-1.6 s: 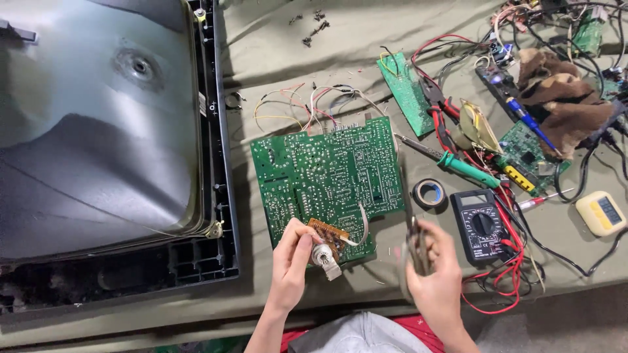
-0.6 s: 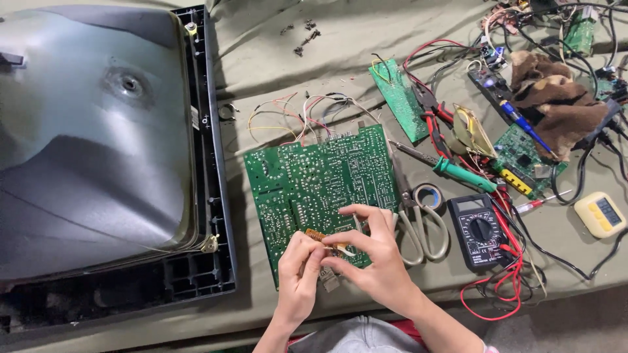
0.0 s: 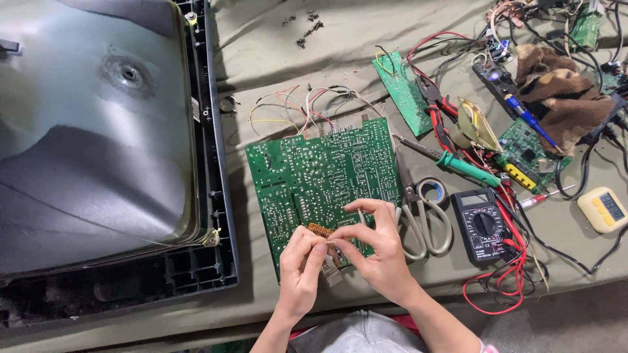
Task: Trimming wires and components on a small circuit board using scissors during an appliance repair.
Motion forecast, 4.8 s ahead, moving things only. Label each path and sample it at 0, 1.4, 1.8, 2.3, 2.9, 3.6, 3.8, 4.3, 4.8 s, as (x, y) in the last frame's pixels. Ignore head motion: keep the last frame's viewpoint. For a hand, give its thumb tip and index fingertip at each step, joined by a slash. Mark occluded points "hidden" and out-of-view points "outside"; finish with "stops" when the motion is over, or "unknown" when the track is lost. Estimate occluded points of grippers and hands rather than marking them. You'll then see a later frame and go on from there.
gray-handled scissors: (411, 194) (411, 194) (411, 194) (411, 194) (411, 194) (411, 198) (438, 229) (385, 287) (370, 298)
right hand: (336, 240)/(331, 237) (370, 222)/(369, 220) (339, 241)/(339, 241) (336, 246)/(336, 247) (378, 230)/(377, 217) (414, 234)/(434, 214) (418, 243)/(429, 238) (398, 323)/(384, 323) (372, 328)/(379, 313)

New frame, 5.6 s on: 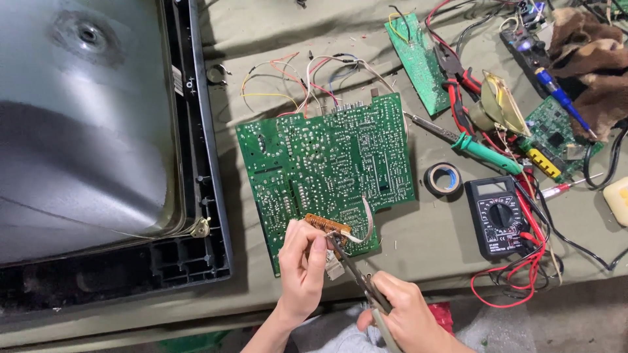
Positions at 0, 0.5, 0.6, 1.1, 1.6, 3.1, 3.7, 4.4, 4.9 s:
gray-handled scissors: (368, 287) (367, 288) (367, 289) (363, 295) (361, 296) (363, 286) (392, 284) (390, 232) (380, 209)
left hand: (319, 239)/(324, 255) (335, 244)/(315, 261) (334, 246)/(310, 263) (332, 253)/(297, 265) (328, 251)/(292, 266) (327, 245)/(292, 274) (310, 249)/(307, 266) (313, 251)/(311, 272) (309, 254)/(311, 275)
right hand: (357, 317)/(379, 308) (350, 319)/(384, 308) (352, 321)/(380, 310) (348, 325)/(379, 315) (346, 325)/(377, 316) (368, 312)/(369, 320) (412, 323)/(402, 316) (344, 262)/(359, 256) (333, 249)/(358, 244)

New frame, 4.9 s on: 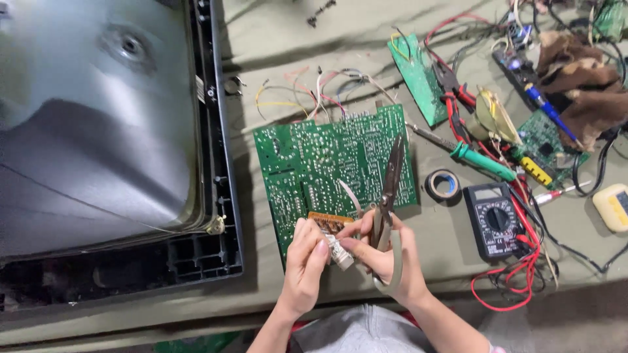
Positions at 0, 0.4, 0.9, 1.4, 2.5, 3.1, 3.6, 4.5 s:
gray-handled scissors: (386, 203) (387, 216) (372, 285) (373, 285) (364, 280) (355, 286) (354, 287) (399, 258)
left hand: (321, 241)/(322, 262) (313, 240)/(319, 261) (314, 236)/(322, 259) (314, 235)/(322, 258) (335, 239)/(318, 254) (328, 243)/(297, 260) (326, 239)/(296, 260) (313, 233)/(318, 253)
right hand: (342, 240)/(365, 235) (353, 248)/(367, 245) (380, 306)/(382, 311) (380, 310)/(384, 313) (377, 309)/(367, 305) (352, 318)/(372, 312) (357, 320)/(369, 312) (383, 294)/(387, 277)

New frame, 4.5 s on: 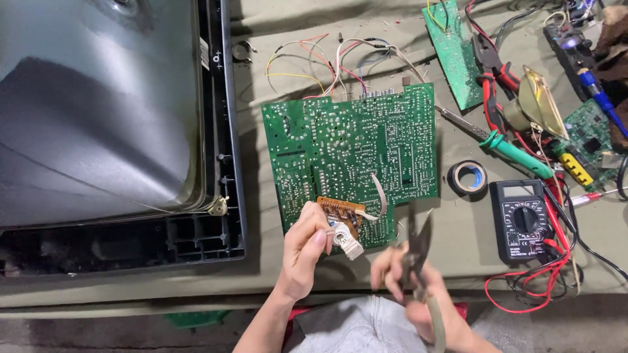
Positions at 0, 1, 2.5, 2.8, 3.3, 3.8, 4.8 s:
gray-handled scissors: (414, 264) (411, 205) (402, 216) (401, 229) (401, 215) (388, 270) (385, 289)
left hand: (321, 231)/(325, 252) (332, 234)/(338, 253) (333, 230)/(339, 250) (337, 230)/(338, 249) (343, 233)/(341, 248) (324, 229)/(330, 250) (337, 231)/(336, 253)
right hand: (394, 304)/(398, 282) (358, 229)/(384, 228) (353, 236)/(377, 236) (353, 234)/(382, 234) (356, 235)/(373, 233) (384, 266)/(384, 303) (380, 308)/(403, 320)

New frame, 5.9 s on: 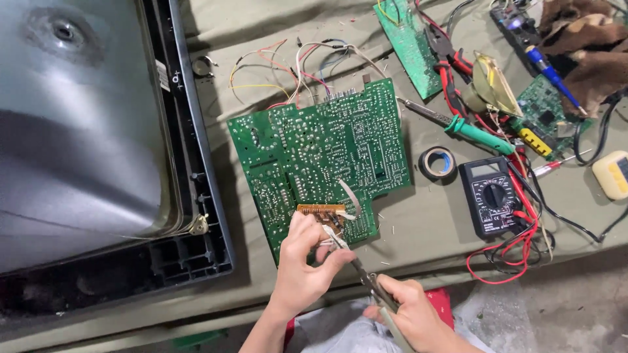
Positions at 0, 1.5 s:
gray-handled scissors: (369, 280) (420, 192)
small brown circuit board with white socket: (323, 217) (327, 233)
left hand: (353, 247)/(320, 262) (321, 252)/(328, 231)
right hand: (361, 310)/(385, 310) (405, 227)/(406, 220)

